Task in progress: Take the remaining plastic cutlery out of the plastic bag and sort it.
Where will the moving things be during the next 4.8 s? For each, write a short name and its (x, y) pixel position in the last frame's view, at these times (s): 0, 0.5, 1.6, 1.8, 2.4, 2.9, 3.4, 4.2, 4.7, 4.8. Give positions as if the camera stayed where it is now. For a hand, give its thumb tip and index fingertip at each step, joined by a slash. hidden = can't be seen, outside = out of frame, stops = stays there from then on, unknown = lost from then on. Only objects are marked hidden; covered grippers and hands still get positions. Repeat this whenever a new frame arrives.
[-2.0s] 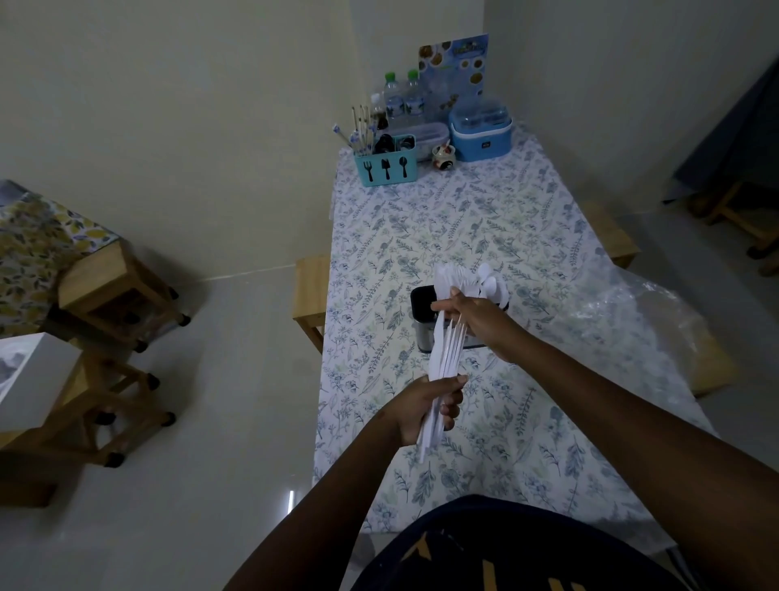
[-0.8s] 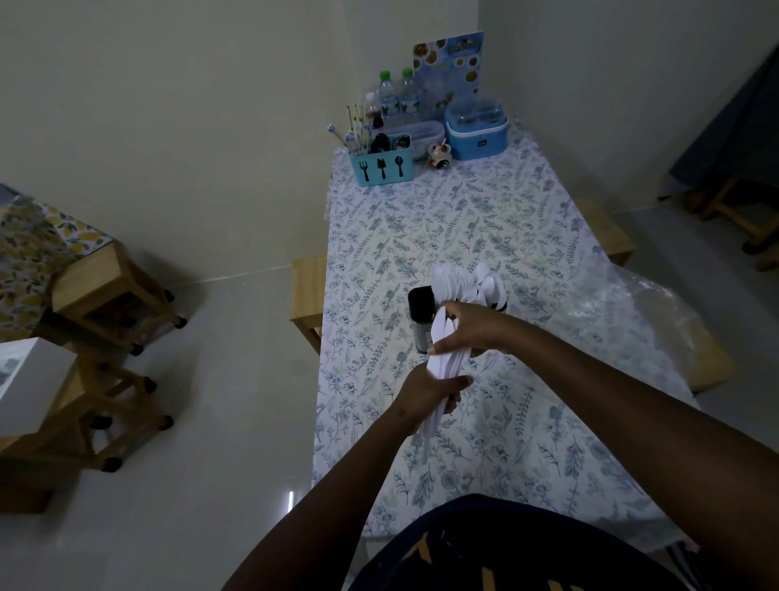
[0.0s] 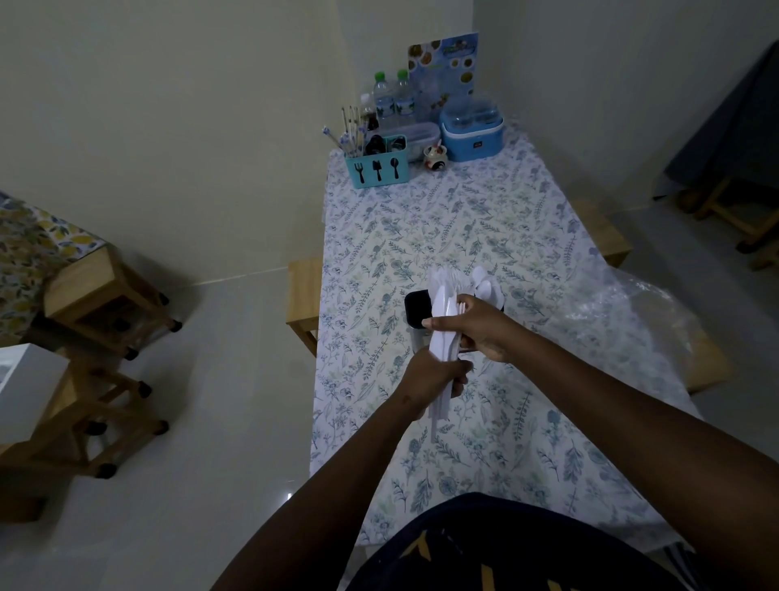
bunch of white plastic knives: (443, 347) (454, 344) (452, 288) (458, 271) (451, 263) (445, 280) (441, 292) (437, 297) hidden hidden
left hand: (469, 364)/(463, 364) (480, 362)/(477, 364) (475, 337)/(464, 342) (466, 344)/(453, 336) (442, 336)/(435, 331) (441, 327)/(437, 316) (431, 332)/(432, 323) stops
right hand: (423, 325)/(433, 314) (431, 336)/(441, 328) (433, 302)/(441, 290) (437, 274)/(449, 264) (438, 269)/(463, 253) (429, 294)/(444, 280) (426, 318)/(440, 289) (441, 297)/(426, 254) (435, 291)/(428, 289) (437, 294)/(427, 288)

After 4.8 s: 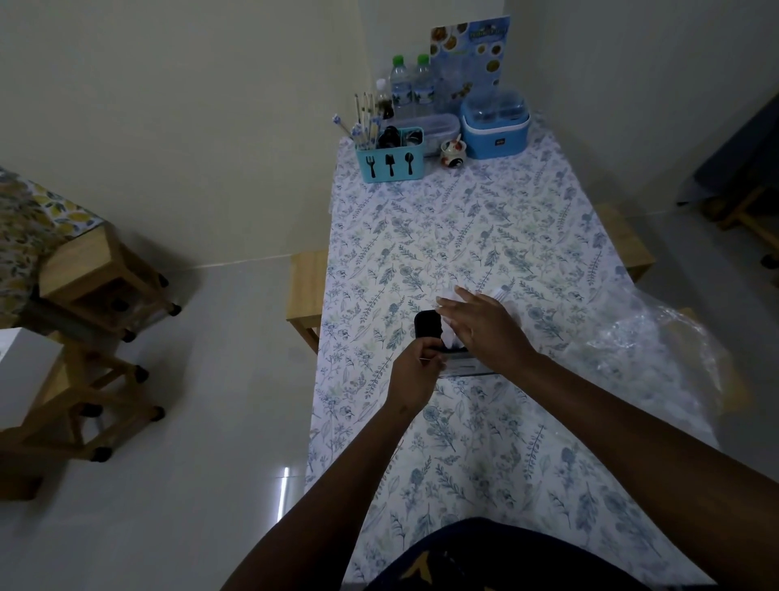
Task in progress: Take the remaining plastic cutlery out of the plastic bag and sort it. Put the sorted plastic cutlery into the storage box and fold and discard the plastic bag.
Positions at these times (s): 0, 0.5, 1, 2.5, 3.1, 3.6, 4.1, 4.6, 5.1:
clear plastic bag: (649, 345) (649, 345) (649, 345) (665, 410) (657, 423) (657, 428) (641, 429) (641, 445) (641, 434)
left hand: (440, 356)/(442, 346) (457, 360)/(456, 352) (563, 410)/(560, 406) (594, 507)/(593, 437) (555, 498)/(576, 426) (536, 429)/(500, 408) (520, 368)/(539, 381) (557, 407)/(558, 418) (551, 408)/(562, 412)
right hand: (451, 320)/(441, 312) (493, 353)/(483, 327) (608, 469)/(612, 430) (727, 424)/(752, 424) (754, 434)/(752, 432) (588, 531)/(581, 454) (642, 497)/(638, 455) (691, 470)/(711, 488) (701, 448)/(689, 449)

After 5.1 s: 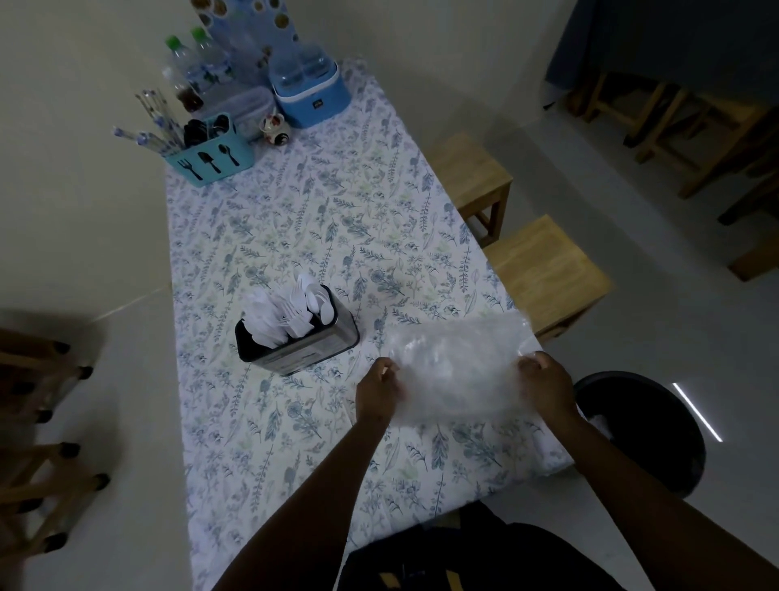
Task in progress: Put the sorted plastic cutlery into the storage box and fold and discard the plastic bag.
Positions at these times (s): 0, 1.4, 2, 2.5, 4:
clear plastic bag: (463, 368) (460, 364) (458, 367) (457, 371) (701, 453)
left hand: (390, 369)/(401, 369) (450, 368)/(441, 334) (429, 366)/(432, 341) (412, 377)/(383, 355) (662, 411)/(654, 399)
right hand: (522, 359)/(517, 362) (465, 355)/(469, 327) (473, 355)/(477, 334) (500, 384)/(532, 363) (738, 476)/(737, 474)

